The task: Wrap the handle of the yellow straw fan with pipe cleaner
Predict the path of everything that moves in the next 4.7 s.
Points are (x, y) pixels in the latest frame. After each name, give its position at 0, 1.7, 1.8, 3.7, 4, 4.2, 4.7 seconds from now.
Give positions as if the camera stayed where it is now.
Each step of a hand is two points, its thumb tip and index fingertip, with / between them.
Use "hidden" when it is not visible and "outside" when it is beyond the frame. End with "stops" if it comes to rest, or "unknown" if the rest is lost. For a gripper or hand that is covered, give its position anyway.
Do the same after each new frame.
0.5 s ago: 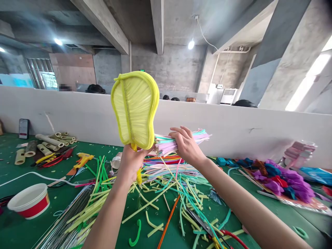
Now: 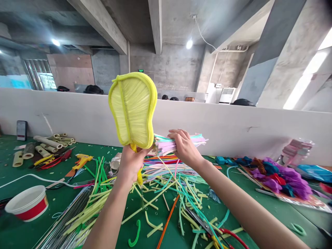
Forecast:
yellow straw fan: (133, 116) (133, 115) (134, 115) hidden (124, 120) (153, 119) (178, 120)
bundle of pastel pipe cleaners: (176, 144) (176, 149) (176, 149) (156, 167) stops
yellow pipe cleaner: hidden hidden hidden (150, 145) (156, 143) (166, 150) (197, 165)
right hand: (175, 141)/(167, 140) (177, 150)/(170, 145) (177, 151)/(170, 145) (155, 147)/(152, 150) (157, 147)/(152, 140) (166, 152)/(159, 153) (186, 158)/(181, 161)

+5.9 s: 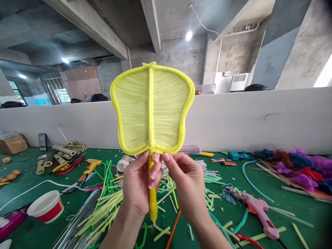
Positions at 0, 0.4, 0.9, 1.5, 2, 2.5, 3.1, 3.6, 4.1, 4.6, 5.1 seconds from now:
yellow straw fan: (152, 116) (172, 123) (177, 129) (188, 121) (173, 118) (177, 116) (169, 108) (184, 113) (162, 110) (153, 109) (170, 114)
yellow pipe cleaner: (162, 154) hidden hidden hidden (185, 158) (190, 156) (193, 164) (186, 157) (181, 165) (165, 157) (186, 158)
left hand: (151, 150)/(151, 161) (159, 157)/(155, 166) (167, 151)/(167, 160) (172, 153)/(166, 144) (167, 150)/(167, 147) (171, 153)/(171, 156) (169, 153)/(166, 155) (176, 157)/(174, 161) (166, 153)/(166, 156) (159, 148)/(160, 160) (166, 153)/(166, 160)
right hand: (164, 155)/(162, 161) (171, 154)/(170, 158) (171, 157)/(171, 158) (174, 152)/(174, 148) (174, 151)/(170, 150) (182, 149)/(178, 152) (177, 154)/(175, 157) (187, 150)/(181, 153) (174, 159)/(169, 158) (167, 154)/(166, 156) (172, 153)/(173, 156)

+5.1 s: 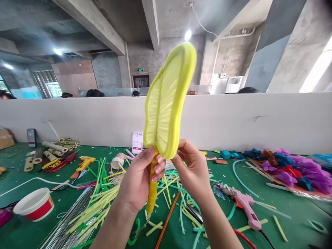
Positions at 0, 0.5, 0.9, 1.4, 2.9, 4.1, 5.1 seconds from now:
yellow straw fan: (166, 111) (158, 114) (152, 109) (145, 100) (185, 117) (154, 87) (146, 105)
yellow pipe cleaner: (180, 154) (170, 153) (182, 161) (180, 164) (162, 151) (192, 162) (211, 180)
left hand: (161, 149)/(161, 156) (159, 148)/(159, 160) (159, 148)/(162, 168) (155, 149)/(155, 170) (162, 151)/(160, 146) (166, 154)/(165, 167) (146, 140)/(150, 157)
right hand: (167, 150)/(168, 153) (167, 151)/(167, 156) (167, 152)/(167, 157) (163, 153)/(162, 156) (164, 151)/(162, 147) (173, 150)/(171, 153) (159, 155)/(155, 154)

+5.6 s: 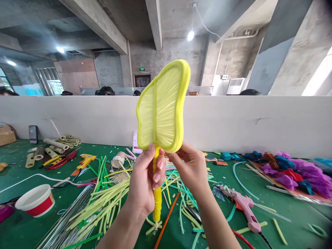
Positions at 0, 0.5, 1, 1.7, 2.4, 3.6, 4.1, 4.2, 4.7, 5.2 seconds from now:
yellow straw fan: (160, 113) (176, 118) (167, 112) (169, 96) (167, 109) (170, 88) (173, 99) (174, 101) (184, 91) (163, 98)
yellow pipe cleaner: (164, 152) (173, 148) (225, 184) (195, 163) (218, 184) (192, 161) (169, 144) (169, 143) (177, 144) (164, 149)
left hand: (157, 142)/(162, 156) (169, 146)/(172, 149) (170, 146)/(166, 147) (173, 151)/(169, 151) (162, 145)/(162, 145) (169, 151)/(165, 154) (162, 149)/(162, 149) (163, 150)/(163, 150) (169, 154)/(166, 152) (157, 146)/(158, 161)
right hand: (165, 150)/(164, 152) (174, 144)/(175, 149) (175, 147)/(174, 151) (178, 148)/(176, 152) (170, 153)/(165, 150) (177, 149)/(174, 152) (175, 147)/(171, 145) (176, 147)/(171, 144) (185, 146)/(178, 145) (171, 162)/(164, 149)

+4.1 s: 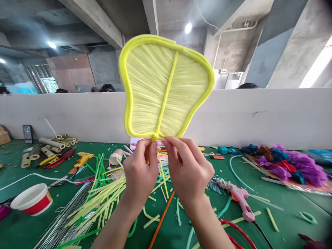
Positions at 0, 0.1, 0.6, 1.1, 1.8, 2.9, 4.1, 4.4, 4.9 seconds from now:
yellow straw fan: (166, 92) (167, 95) (177, 83) (155, 90) (156, 103) (162, 77) (150, 84) (151, 84) (176, 108)
yellow pipe cleaner: (162, 139) (163, 138) (171, 139) (157, 144) (154, 141) (152, 145) (161, 146) (161, 143) (176, 150)
left hand: (157, 145)/(157, 144) (158, 145)/(157, 145) (164, 149)/(161, 147) (150, 141)/(152, 156) (149, 134)/(154, 149) (142, 143)/(145, 159) (147, 139)/(155, 164) (144, 138)/(157, 162) (151, 140)/(151, 151)
right hand: (169, 142)/(164, 140) (170, 142)/(165, 138) (179, 141)/(171, 139) (164, 157)/(156, 144) (164, 146)/(152, 144) (156, 149)/(156, 153) (165, 148)/(163, 153) (163, 144)/(161, 147) (164, 140)/(163, 144)

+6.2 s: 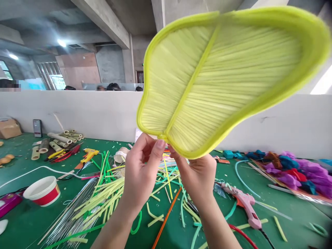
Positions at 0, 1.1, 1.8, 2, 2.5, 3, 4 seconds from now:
yellow straw fan: (210, 83) (200, 82) (202, 90) (207, 90) (226, 91) (161, 97) (170, 102)
yellow pipe cleaner: (168, 144) (171, 169) (175, 170) (172, 170) (173, 179) (169, 141) (162, 142)
left hand: (165, 139)/(164, 151) (162, 141)/(160, 157) (162, 136)/(161, 155) (161, 137)/(157, 156) (163, 140)/(158, 162) (161, 139)/(163, 166) (158, 139)/(161, 153)
right hand: (171, 147)/(170, 152) (166, 147)/(166, 152) (167, 149)/(169, 150) (165, 150)/(167, 149) (166, 151)/(167, 156) (170, 143)/(168, 143) (165, 145)/(163, 144)

